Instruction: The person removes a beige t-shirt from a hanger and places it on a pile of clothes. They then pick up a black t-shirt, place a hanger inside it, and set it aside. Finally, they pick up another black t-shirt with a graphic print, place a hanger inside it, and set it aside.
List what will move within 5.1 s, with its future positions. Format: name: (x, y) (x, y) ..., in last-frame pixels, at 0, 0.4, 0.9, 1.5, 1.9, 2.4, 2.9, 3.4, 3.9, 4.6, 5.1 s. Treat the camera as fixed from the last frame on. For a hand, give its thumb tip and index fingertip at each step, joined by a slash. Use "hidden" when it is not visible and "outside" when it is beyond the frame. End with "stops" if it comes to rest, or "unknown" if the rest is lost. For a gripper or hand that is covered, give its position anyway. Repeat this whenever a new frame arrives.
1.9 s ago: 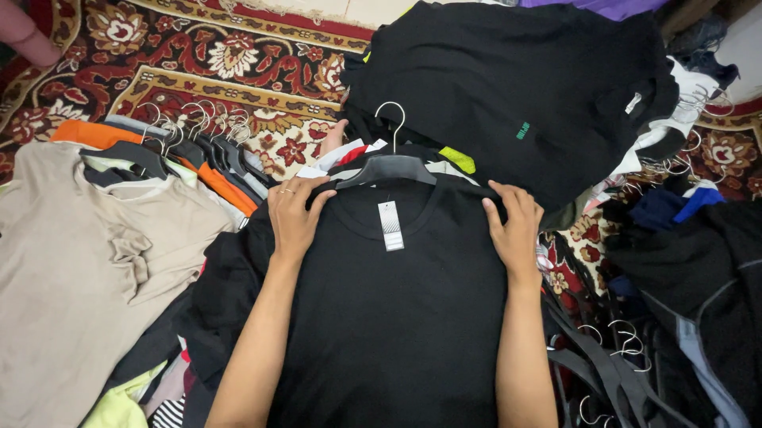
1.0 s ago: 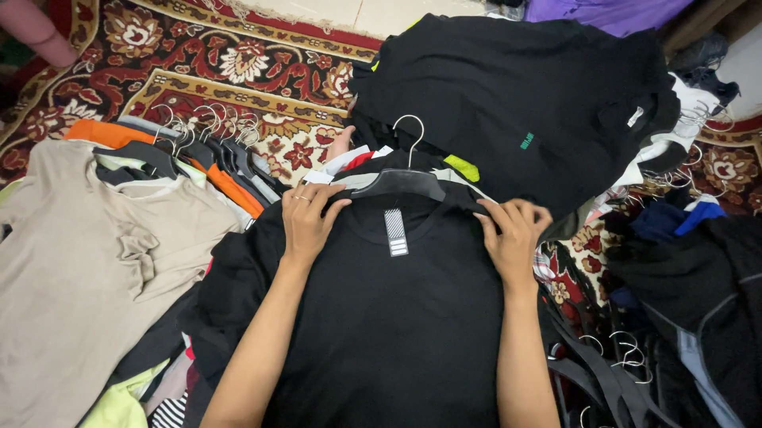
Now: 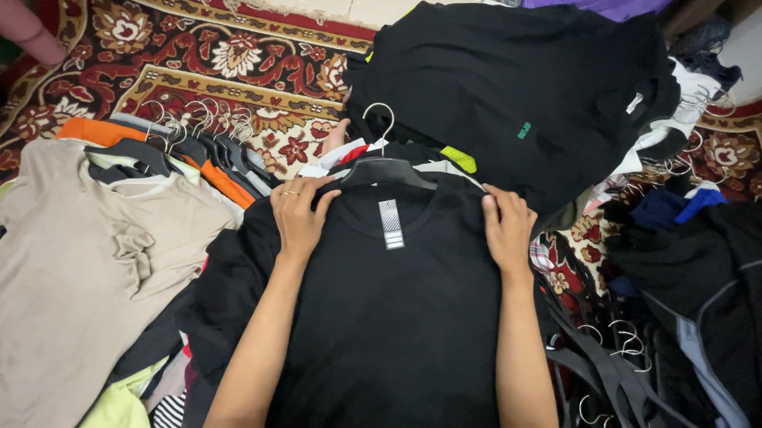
plain black t-shirt with striped tag: (393, 317) (391, 314) (391, 317) (393, 317) (393, 316) (394, 307) (365, 264) (358, 230) (333, 250) (228, 289) (75, 307)
black plastic hanger with metal hook: (383, 170) (378, 164) (379, 163) (381, 167) (389, 180) (395, 173) (380, 111) (345, 56) (310, 87) (170, 117) (44, 157)
left hand: (338, 187)/(329, 183) (334, 184)/(325, 179) (335, 185)/(326, 178) (336, 187)/(327, 178) (342, 194)/(331, 185) (317, 205)/(292, 177) (276, 355)/(224, 322) (266, 380)/(262, 354) (201, 396)/(206, 357) outside outside
right hand: (487, 197)/(482, 187) (496, 194)/(501, 178) (478, 199)/(492, 182) (480, 198)/(480, 180) (461, 208)/(463, 192) (464, 208)/(469, 203) (457, 161)/(460, 154) (426, 126)/(433, 115) (390, 148)/(396, 138) (260, 170)/(263, 160) (147, 208)/(141, 193)

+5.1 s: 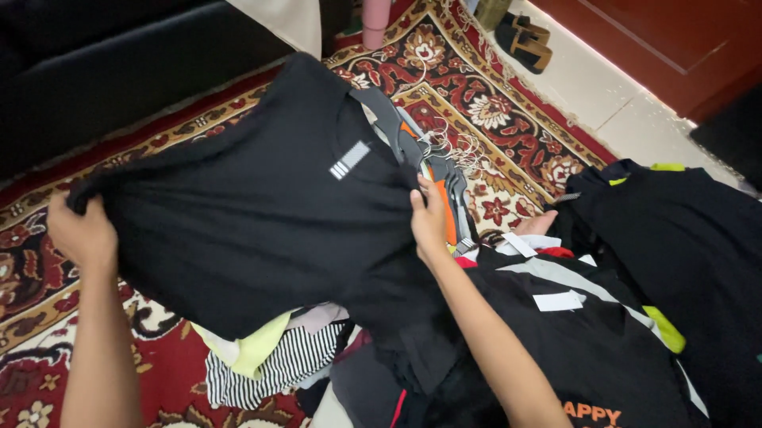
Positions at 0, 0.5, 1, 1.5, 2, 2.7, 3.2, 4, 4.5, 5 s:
plain black t-shirt with striped tag: (274, 208) (293, 207) (299, 209) stops
black plastic hanger with metal hook: (387, 119) (414, 148) stops
black "Happy 1024" graphic t-shirt: (566, 369) (566, 369) (566, 369) (566, 369) (566, 369) outside outside outside (571, 423) outside
left hand: (97, 198)/(79, 197) (293, 241)/(275, 228) (296, 246)/(282, 238) (485, 279)/(477, 264) (533, 287)/(520, 275) (558, 313)/(535, 295) (517, 243)/(516, 241) (489, 356)/(505, 330) (473, 393)/(444, 368) (484, 310)/(488, 299)
right hand: (415, 191)/(417, 178) (431, 207)/(435, 195) (419, 221)/(425, 205) (439, 328)/(436, 328) (664, 319)/(657, 306) (689, 341)/(694, 341) outside outside outside outside

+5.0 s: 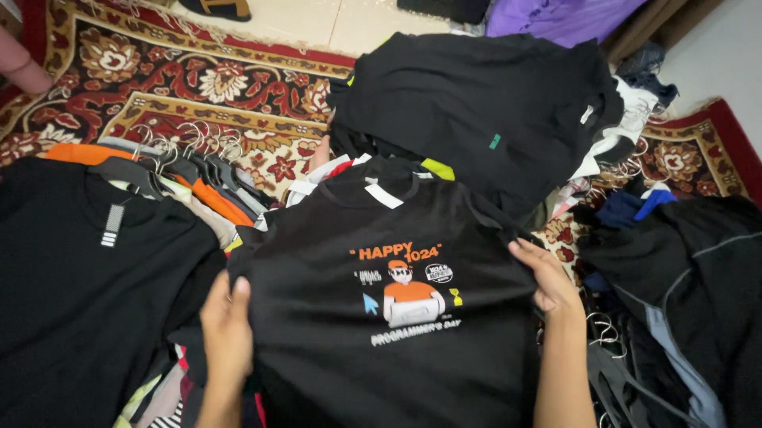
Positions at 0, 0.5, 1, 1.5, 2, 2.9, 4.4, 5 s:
black "Happy 1024" graphic t-shirt: (393, 291) (395, 240) (383, 299) (378, 352) (381, 372) (382, 340) (376, 340) (376, 337)
left hand: (243, 281)/(251, 266) (212, 171)/(202, 131) (263, 316)/(242, 277) (205, 401)/(222, 352) (296, 234)/(289, 218) (342, 220)/(331, 219) (340, 213)/(329, 221) (336, 208)/(327, 224)
right hand: (511, 246)/(508, 238) (575, 178)/(626, 150) (506, 308)/(522, 278) (517, 384)/(515, 374) (484, 219)/(487, 218) (450, 203)/(453, 226) (378, 202)/(386, 199) (392, 215)/(391, 211)

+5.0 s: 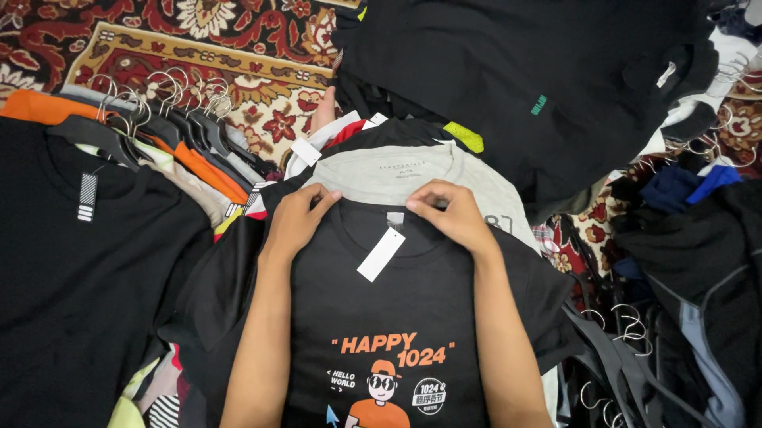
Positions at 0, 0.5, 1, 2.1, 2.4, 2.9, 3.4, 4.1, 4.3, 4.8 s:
left hand: (340, 193)/(331, 209) (323, 183)/(333, 198) (335, 192)/(338, 199) (263, 217)/(258, 236) (154, 259)/(148, 277) (140, 242)/(118, 251) (329, 184)/(327, 185) (334, 193)/(336, 198) stops
right hand: (408, 206)/(407, 201) (398, 210)/(403, 208) (353, 205)/(359, 206) (349, 192)/(351, 195) (350, 185)/(354, 192) (340, 197)/(339, 198) (382, 168)/(371, 172) (460, 188)/(457, 196) (484, 215)/(482, 227) (474, 229)/(496, 234)

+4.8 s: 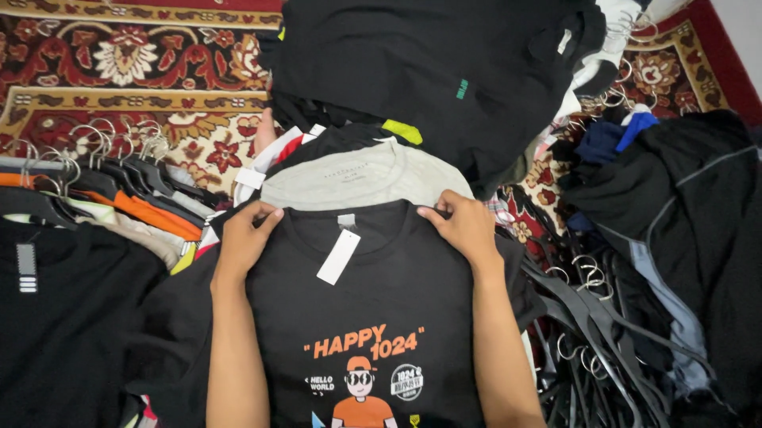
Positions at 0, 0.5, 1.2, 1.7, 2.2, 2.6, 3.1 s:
black "Happy 1024" graphic t-shirt: (361, 342) (353, 339) (350, 329) (356, 331) stops
dark gray plastic hanger with metal hook: hidden hidden hidden (627, 326) (586, 309) (629, 289) (522, 234)
left hand: (281, 209)/(280, 212) (424, 229)/(431, 206) (428, 234)/(433, 210) (425, 236)/(430, 211) (425, 235)/(428, 212) (422, 240)/(433, 230) (443, 255)/(453, 248)
right hand: (419, 214)/(441, 215) (424, 209)/(441, 215) (567, 278)/(563, 274) (499, 280)/(519, 251) (561, 325)/(588, 309) (622, 319)/(653, 311) (520, 253)/(548, 227)

